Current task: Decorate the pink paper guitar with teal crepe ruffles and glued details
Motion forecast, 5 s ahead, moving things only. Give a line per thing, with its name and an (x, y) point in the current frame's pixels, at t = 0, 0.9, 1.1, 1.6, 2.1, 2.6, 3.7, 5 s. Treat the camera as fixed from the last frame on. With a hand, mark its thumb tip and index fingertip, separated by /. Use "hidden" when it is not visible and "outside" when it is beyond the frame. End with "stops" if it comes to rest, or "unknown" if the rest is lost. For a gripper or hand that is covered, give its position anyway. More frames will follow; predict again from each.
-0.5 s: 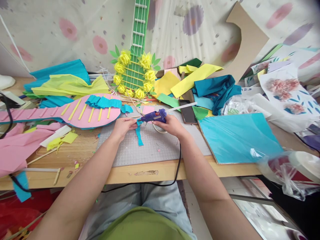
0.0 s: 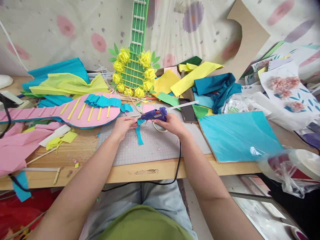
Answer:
purple hot glue gun: (155, 115) (171, 107) (172, 107) stops
white-handled scissors: (158, 125) (158, 125) (158, 125) (158, 125) (158, 125) (158, 125) (154, 119) (148, 122)
small teal crepe scrap: (140, 121) (139, 117) (139, 117) (132, 112) (142, 118) (144, 116) (139, 114) (135, 113)
left hand: (139, 119)/(138, 120) (137, 115)/(137, 116) (137, 115)/(136, 116) (130, 111)/(129, 113) (142, 116)/(141, 116) (141, 114)/(143, 116) (137, 115)/(136, 114) (134, 116)/(133, 115)
right hand: (153, 121)/(154, 119) (167, 109)/(171, 110) (167, 110)/(172, 111) (166, 117)/(175, 115) (140, 121)/(147, 114) (142, 120)/(150, 115) (153, 121)/(156, 118) (144, 131)/(152, 122)

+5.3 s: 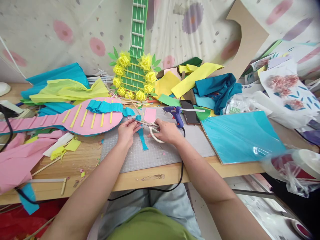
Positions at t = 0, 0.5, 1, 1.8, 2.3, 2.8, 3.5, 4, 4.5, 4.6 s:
white-handled scissors: (151, 127) (151, 127) (152, 127) (154, 127) (160, 120) (158, 121) (155, 121) (158, 121) (159, 120) (160, 118)
small teal crepe scrap: (138, 118) (138, 118) (139, 118) (140, 119) (152, 109) (148, 113) (149, 113) (149, 113) (151, 109) (152, 103)
left hand: (137, 121)/(137, 119) (137, 121)/(137, 119) (138, 122)/(138, 119) (138, 122)/(138, 120) (139, 120)/(137, 120) (141, 119)/(139, 118) (149, 126)/(148, 118) (145, 121)/(142, 120) (138, 121)/(139, 118) (136, 120)/(138, 118)
right hand: (149, 135)/(155, 126) (148, 135)/(155, 127) (149, 135)/(156, 127) (152, 131)/(158, 126) (160, 123)/(164, 122) (156, 122)/(156, 120) (153, 120)/(154, 125) (159, 121)/(161, 120) (160, 123)/(163, 121) (160, 119)/(161, 119)

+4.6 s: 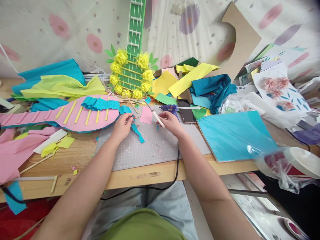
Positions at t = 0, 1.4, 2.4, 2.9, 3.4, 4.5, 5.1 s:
white-handled scissors: (156, 116) (150, 123) (151, 125) (154, 118) (154, 118) (160, 122) (160, 122)
left hand: (132, 118)/(134, 116) (136, 118)/(139, 119) (139, 120)/(138, 125) (132, 115)/(132, 113) (134, 121)/(135, 120) (126, 121)/(131, 117) (124, 112)/(126, 118)
right hand: (156, 117)/(157, 117) (147, 127)/(154, 127) (148, 131)/(154, 127) (152, 122)/(158, 122) (157, 122)/(159, 118) (147, 124)/(144, 124) (143, 119)/(142, 117)

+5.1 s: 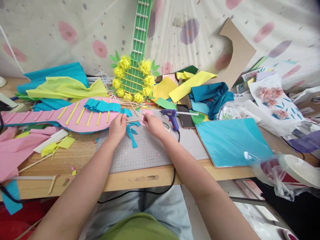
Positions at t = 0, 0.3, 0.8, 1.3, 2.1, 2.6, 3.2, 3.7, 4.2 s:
white-handled scissors: (164, 123) (164, 123) (164, 123) (164, 123) (164, 123) (164, 123) (152, 124) (150, 123) (143, 123)
left hand: (126, 115)/(127, 120) (127, 121)/(129, 120) (133, 118)/(132, 116) (117, 112)/(119, 109) (124, 119)/(127, 117) (125, 113)/(127, 126) (122, 115)/(120, 117) (120, 114)/(116, 111) unknown
right hand: (144, 122)/(143, 120) (148, 124)/(145, 120) (136, 126)/(135, 121) (143, 121)/(141, 120) (131, 113)/(129, 110) (127, 114)/(132, 114) (151, 118)/(150, 116) (155, 127)/(158, 124) (140, 129)/(148, 128)

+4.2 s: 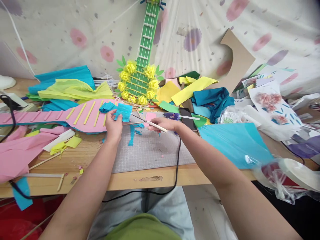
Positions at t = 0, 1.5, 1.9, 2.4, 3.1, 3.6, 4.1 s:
white-handled scissors: (150, 124) (141, 117) (140, 117) (144, 114) (154, 119) stops
teal crepe square: hidden hidden hidden hidden (139, 123) (148, 122) (148, 124)
right hand: (146, 130)/(153, 130) (137, 123)/(146, 122) (136, 122)/(144, 124) (139, 118)/(147, 121) (152, 120)/(152, 116) (152, 122)/(151, 122) (152, 122)/(151, 122)

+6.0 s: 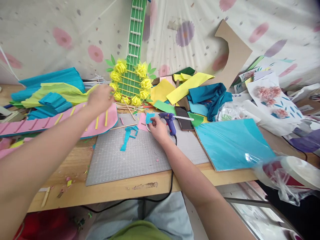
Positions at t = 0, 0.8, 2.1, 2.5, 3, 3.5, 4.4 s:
purple hot glue gun: (169, 119) (169, 119) (169, 119) (169, 119) (169, 119) (168, 117) (158, 124)
teal crepe square: (150, 118) (152, 118) (144, 129) (140, 129) (141, 132) stops
left hand: (117, 97)/(118, 95) (138, 126)/(140, 126) (143, 127)/(141, 127) (135, 124)/(135, 122) (125, 119)/(126, 119) (130, 122)/(131, 121) (135, 125)/(135, 124)
right hand: (150, 124)/(149, 120) (154, 122)/(153, 120) (147, 126)/(144, 119) (145, 128)/(144, 122) (167, 132)/(173, 136) (164, 120)/(167, 122) (155, 128)/(158, 133)

